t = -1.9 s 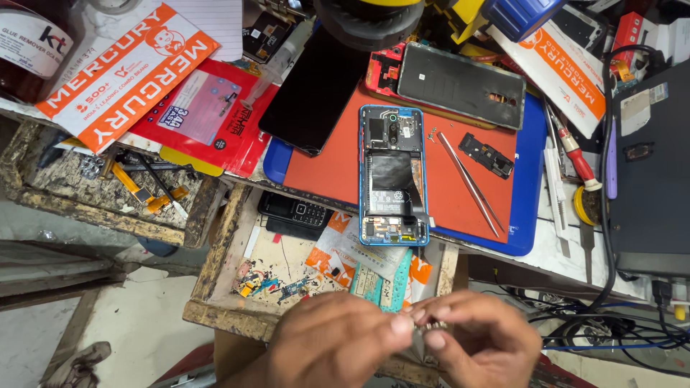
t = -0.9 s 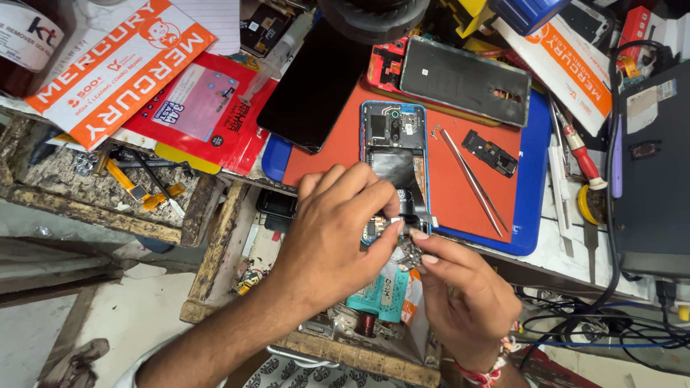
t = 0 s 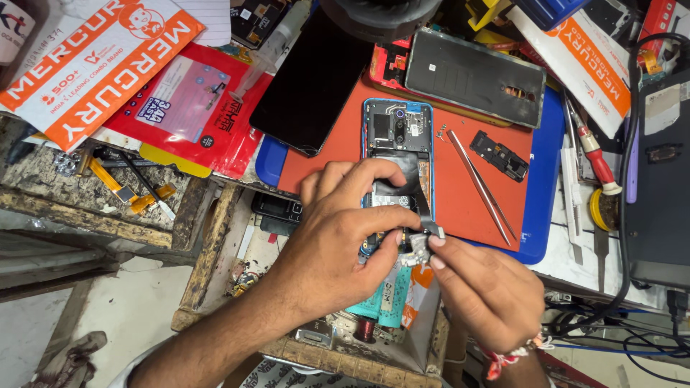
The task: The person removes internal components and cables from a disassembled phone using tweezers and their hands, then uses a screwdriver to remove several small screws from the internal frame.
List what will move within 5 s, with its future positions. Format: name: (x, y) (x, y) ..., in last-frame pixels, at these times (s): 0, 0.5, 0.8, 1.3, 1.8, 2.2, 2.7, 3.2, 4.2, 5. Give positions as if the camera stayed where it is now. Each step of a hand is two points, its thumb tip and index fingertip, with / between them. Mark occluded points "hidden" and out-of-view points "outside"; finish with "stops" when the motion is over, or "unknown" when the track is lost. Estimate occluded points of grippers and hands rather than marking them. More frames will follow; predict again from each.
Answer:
left hand: (395, 243)/(413, 227) (396, 241)/(415, 235) (403, 242)/(419, 231) (406, 249)/(418, 237) (404, 248)/(419, 238) (404, 246)/(417, 238) (402, 246)/(411, 241) (401, 247)/(415, 246) (402, 249)/(422, 240) (402, 248)/(417, 236)
right hand: (437, 263)/(441, 255) (437, 263)/(443, 249) (439, 261)/(437, 243) (445, 243)/(449, 228) (450, 259)/(443, 239) (445, 265)/(425, 237) (445, 263)/(430, 240) (447, 259)/(435, 243) (446, 263)/(434, 241) (458, 282)/(429, 245)

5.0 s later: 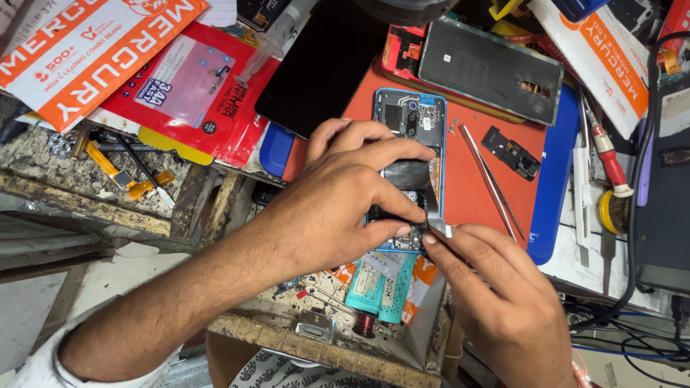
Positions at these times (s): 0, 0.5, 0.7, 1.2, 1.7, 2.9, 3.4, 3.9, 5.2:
opened blue smartphone: (408, 172) (408, 172) (406, 171) (402, 171) (401, 172) (401, 170) (403, 172) (401, 169) (418, 182)
small charging circuit board: (413, 238) (411, 238) (408, 239) (408, 239) (408, 239) hidden hidden hidden (456, 248)
left hand: (405, 239)/(422, 227) (405, 235)/(418, 232) (398, 241)/(409, 216) (393, 252)/(398, 226) (393, 262)/(400, 226) (402, 264)/(408, 229) (388, 255)/(411, 234) (388, 256)/(414, 238) (443, 290)/(444, 248)
right hand: (461, 276)/(434, 237) (435, 259)/(431, 237) (439, 262)/(431, 239) (437, 256)/(429, 236) (425, 257)/(421, 236) (420, 254)/(438, 234) (418, 255)/(434, 234) (419, 253)/(436, 232) (456, 260)/(467, 236)

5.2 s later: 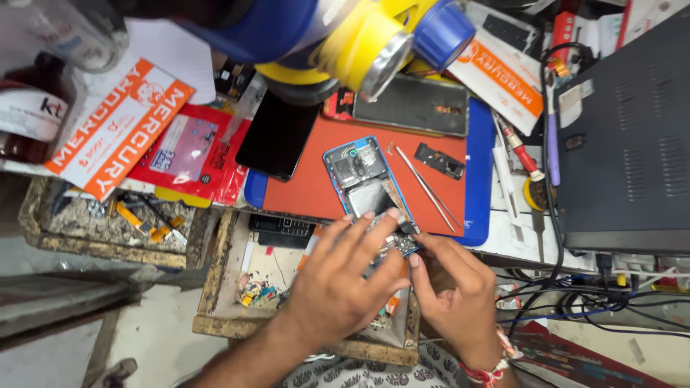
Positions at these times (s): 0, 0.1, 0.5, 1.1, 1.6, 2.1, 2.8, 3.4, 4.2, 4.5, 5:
opened blue smartphone: (372, 199) (375, 190) (411, 194) (379, 288) (372, 320) (366, 326) (371, 330) stops
small charging circuit board: (401, 246) (401, 245) (432, 231) (390, 243) (376, 274) (371, 282) (373, 286) stops
left hand: (401, 280)/(396, 248) (369, 249)/(401, 217) (408, 205)/(431, 169) (373, 286)/(358, 234) (349, 287)/(362, 251) (355, 290)/(358, 272) (360, 297)/(366, 263) (353, 300)/(363, 265) (359, 308)/(366, 289) stops
right hand: (415, 256)/(418, 235) (417, 246)/(426, 232) (454, 228)/(469, 196) (378, 249)/(375, 221) (391, 318)/(374, 314) (375, 320)/(366, 335) (389, 292)/(384, 271) stops

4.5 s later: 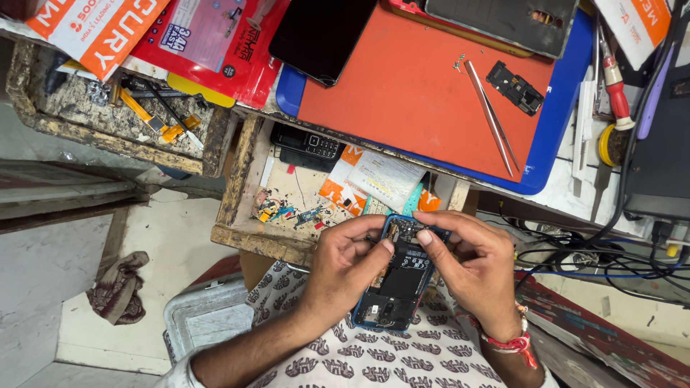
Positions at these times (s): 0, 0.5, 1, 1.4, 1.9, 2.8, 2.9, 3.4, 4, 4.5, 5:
small charging circuit board: (409, 231) (408, 231) (410, 234) (413, 234) (429, 239) (425, 242) (425, 242) (420, 243) (419, 245) (422, 248) (423, 249)
left hand: (388, 246)/(398, 229) (385, 248)/(399, 228) (390, 249)/(399, 231) (388, 246)/(402, 230) (397, 253)/(411, 235) (392, 254)/(408, 235) (391, 254)/(407, 234) (410, 270)/(399, 213) (400, 280)/(402, 212) (395, 265)/(404, 219) (395, 265)/(408, 220)
right hand: (420, 236)/(421, 215) (420, 237)/(420, 216) (424, 241)/(421, 219) (429, 241)/(421, 220) (420, 246)/(411, 229) (410, 249)/(406, 225) (409, 249)/(405, 222) (417, 265)/(418, 221) (416, 261)/(416, 229) (409, 265)/(413, 232) (406, 265)/(414, 233)

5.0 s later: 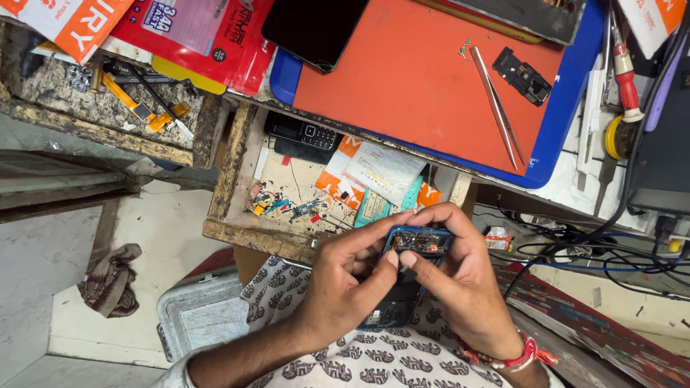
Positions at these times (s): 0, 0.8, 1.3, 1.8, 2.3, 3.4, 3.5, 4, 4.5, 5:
small charging circuit board: (422, 242) (419, 253) (420, 259) (424, 263) (421, 275) (424, 271) (425, 271) (427, 270) (430, 272) (422, 260)
left hand: (393, 259)/(407, 213) (387, 266)/(404, 220) (392, 275)/(408, 224) (400, 278)/(413, 225) (400, 284)/(409, 237) (402, 282)/(412, 235) (402, 282)/(412, 235) (402, 281)/(416, 234) (405, 284)/(419, 234) (394, 274)/(415, 224)
right hand: (404, 259)/(413, 226) (405, 271)/(414, 235) (408, 273)/(415, 242) (409, 271)/(418, 249) (400, 288)/(413, 258) (417, 275)/(421, 247) (418, 275)/(421, 246) (422, 276)/(426, 249) (424, 274)/(429, 247) (424, 267)/(429, 240)

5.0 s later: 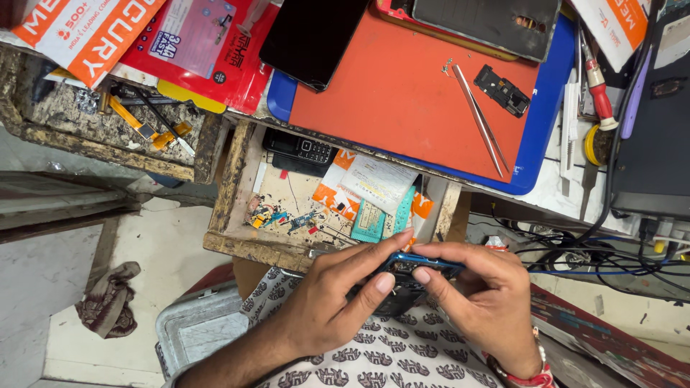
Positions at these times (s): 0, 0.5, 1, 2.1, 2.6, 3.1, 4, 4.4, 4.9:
opened blue smartphone: (404, 286) (397, 279) (397, 283) (396, 282) (391, 279) (389, 280) (385, 277) (380, 277) (377, 275)
small charging circuit board: (416, 266) (412, 257) (414, 264) (413, 265) (404, 259) (401, 258) hidden hidden hidden
left hand: (389, 280)/(408, 231) (381, 260)/(392, 234) (386, 271)/(398, 237) (382, 270)/(399, 236) (369, 255)/(385, 234) (373, 258)/(383, 251) (370, 255)/(378, 236) (368, 252)/(376, 230) (368, 248)/(378, 228)
right hand: (419, 273)/(422, 247) (409, 280)/(414, 232) (396, 271)/(411, 243) (394, 274)/(408, 247) (384, 291)/(392, 268) (377, 297)/(386, 264) (384, 256)/(385, 241) (381, 250)/(377, 236) (379, 248)/(385, 242)

